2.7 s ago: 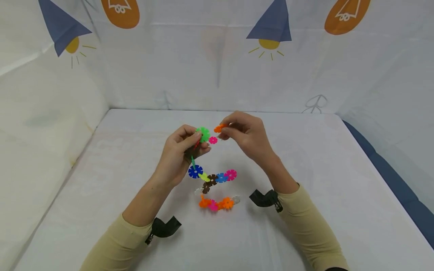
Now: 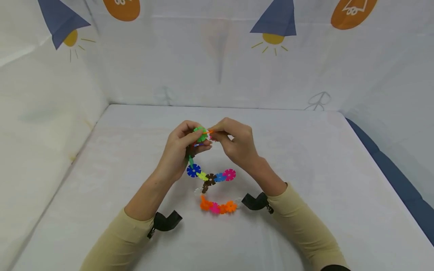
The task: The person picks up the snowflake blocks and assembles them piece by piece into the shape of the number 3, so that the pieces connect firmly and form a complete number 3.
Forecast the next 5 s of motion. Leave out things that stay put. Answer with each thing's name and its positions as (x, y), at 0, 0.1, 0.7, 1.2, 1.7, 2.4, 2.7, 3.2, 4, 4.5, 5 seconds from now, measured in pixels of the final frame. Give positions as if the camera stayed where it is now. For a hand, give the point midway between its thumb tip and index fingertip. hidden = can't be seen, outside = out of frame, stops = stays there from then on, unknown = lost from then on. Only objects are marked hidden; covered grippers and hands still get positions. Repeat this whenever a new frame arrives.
multicolored snowflake block assembly: (210, 179) (211, 179) (214, 174) (217, 176) stops
pink snowflake block: (215, 138) (215, 138) (215, 138) (215, 138) (215, 138) (213, 152) (210, 155) (210, 153) (211, 154) (221, 133) (223, 129)
left hand: (201, 130) (204, 130) (203, 129) (209, 133) (209, 136) (210, 137) (210, 137) (210, 137) (207, 134) (206, 132) (204, 130)
right hand: (210, 133) (211, 132) (220, 131) (220, 140) (213, 138) (219, 148) (212, 150) (210, 156) (210, 151) (221, 134) (223, 128)

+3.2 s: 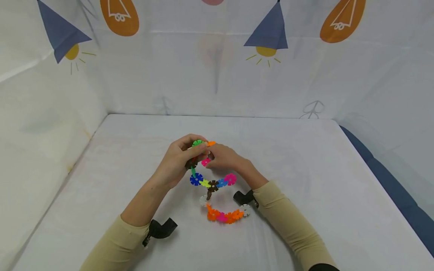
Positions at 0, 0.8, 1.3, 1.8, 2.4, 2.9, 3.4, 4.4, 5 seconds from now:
multicolored snowflake block assembly: (213, 186) (213, 185) (214, 185) (215, 184) (214, 184) (214, 184) (210, 181) (207, 180) (206, 180)
orange snowflake block: (211, 144) (208, 142) (206, 141) (205, 140) (207, 141) (207, 142) (203, 143) stops
pink snowflake block: (206, 161) (207, 161) (216, 142) (217, 138) (217, 137) (216, 138) (211, 139) stops
left hand: (206, 145) (203, 142) (202, 140) (200, 139) (202, 141) (201, 142) (196, 143) stops
right hand: (207, 164) (207, 158) (217, 142) (219, 137) (219, 135) (219, 138) (214, 139) (213, 141) (212, 142)

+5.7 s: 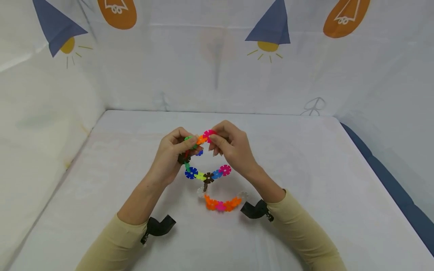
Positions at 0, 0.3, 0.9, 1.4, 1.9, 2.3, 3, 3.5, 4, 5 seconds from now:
multicolored snowflake block assembly: (208, 178) (209, 178) (205, 182) (201, 180) (195, 181) (194, 182) (197, 181) (198, 181) (199, 180) (202, 182)
orange snowflake block: (201, 140) (200, 139) (192, 147) (185, 145) (177, 147) (177, 148) (179, 147) stops
pink snowflake block: (210, 136) (208, 135) (199, 140) (191, 138) (185, 139) (186, 140) (188, 140) stops
dark blue snowflake block: (199, 152) (199, 152) (199, 152) (199, 152) (199, 152) (199, 157) (203, 159) (201, 152) (204, 140) (200, 141)
left hand: (195, 138) (196, 137) (196, 137) (188, 135) (182, 138) stops
right hand: (210, 137) (211, 135) (202, 142) (206, 142) (198, 154) (197, 160) (202, 159) (203, 152) (206, 141) (203, 143)

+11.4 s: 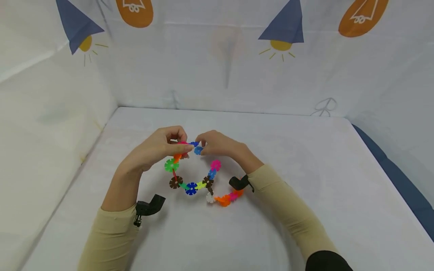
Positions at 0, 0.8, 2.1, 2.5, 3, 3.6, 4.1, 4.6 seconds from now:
multicolored snowflake block assembly: (208, 182) (210, 182) (221, 182) (223, 182) (224, 184) (224, 184) (221, 185) (220, 184)
orange snowflake block: (178, 157) (180, 158) (191, 158) (194, 158) (196, 159) (196, 159) (195, 158) (194, 156)
pink snowflake block: (182, 143) (185, 144) (197, 146) (200, 146) (202, 146) (203, 147) (204, 148) (202, 144)
dark blue snowflake block: (194, 144) (196, 145) (207, 147) (210, 148) (213, 149) (214, 150) (213, 151) (213, 147)
light blue snowflake block: (198, 151) (205, 156) (227, 143) (226, 146) (226, 149) (229, 147) (227, 149) (226, 145)
left hand: (186, 148) (189, 149) (199, 149) (202, 150) (205, 151) (207, 148) stops
right hand: (198, 150) (204, 159) (222, 143) (220, 145) (222, 150) (223, 150) (220, 152) (220, 147)

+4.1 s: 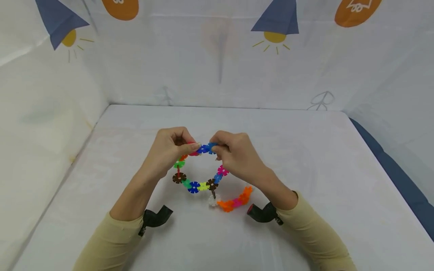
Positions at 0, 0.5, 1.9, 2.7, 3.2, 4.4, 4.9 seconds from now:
multicolored snowflake block assembly: (212, 184) (211, 183) (209, 179) (200, 170) (202, 166) (215, 143) (218, 136)
orange snowflake block: (184, 157) (183, 155) (180, 150) (169, 143) (165, 140) (178, 107) (185, 102)
pink snowflake block: (193, 146) (192, 142) (187, 144) (175, 136) (172, 133) (180, 109) (185, 108)
dark blue snowflake block: (203, 149) (203, 145) (196, 138) (182, 129) (179, 126) (184, 115) (186, 115)
light blue snowflake block: (212, 148) (212, 143) (205, 135) (191, 125) stops
left hand: (196, 147) (196, 144) (190, 137) (175, 128) (171, 125) (178, 127) (206, 143)
right hand: (211, 150) (210, 145) (215, 143) (207, 168) (211, 160) (217, 141) (215, 136)

